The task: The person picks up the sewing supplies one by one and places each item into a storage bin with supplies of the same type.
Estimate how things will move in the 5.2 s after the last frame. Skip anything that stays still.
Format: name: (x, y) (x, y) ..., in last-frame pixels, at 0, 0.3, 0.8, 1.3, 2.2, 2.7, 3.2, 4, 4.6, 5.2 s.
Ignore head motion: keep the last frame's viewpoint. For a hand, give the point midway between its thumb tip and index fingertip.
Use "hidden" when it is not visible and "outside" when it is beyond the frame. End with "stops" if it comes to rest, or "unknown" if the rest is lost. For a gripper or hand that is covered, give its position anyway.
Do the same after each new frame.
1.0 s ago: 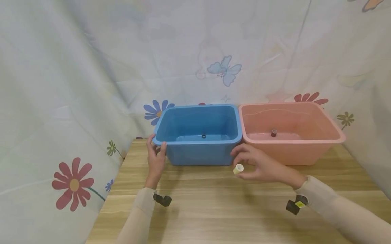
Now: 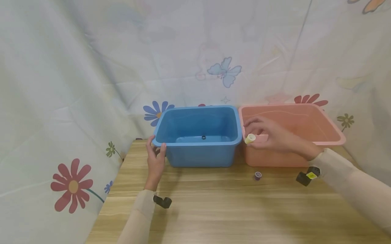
yellow thread spool: (250, 139) (255, 128) (262, 117) (266, 108) (264, 106) (249, 136) stops
right hand: (242, 141) (249, 131) (254, 120) (258, 112) (256, 109) (254, 107) (254, 108) (263, 108) (269, 118) (276, 131)

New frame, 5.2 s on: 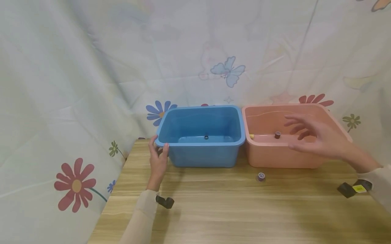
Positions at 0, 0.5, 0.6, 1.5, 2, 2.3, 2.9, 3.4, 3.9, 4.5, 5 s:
right hand: (281, 132) (283, 144) (283, 147) (267, 169) (261, 174) (258, 176) stops

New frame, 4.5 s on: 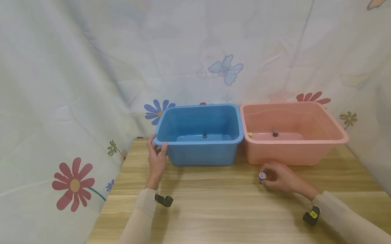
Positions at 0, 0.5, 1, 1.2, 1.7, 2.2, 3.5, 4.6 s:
purple thread spool: (262, 177) (262, 175) (263, 171) (264, 170) (267, 164) (269, 156) (275, 114) (274, 108)
right hand: (256, 178) (256, 176) (258, 172) (258, 171) (261, 166) (263, 157) (269, 118) (267, 112)

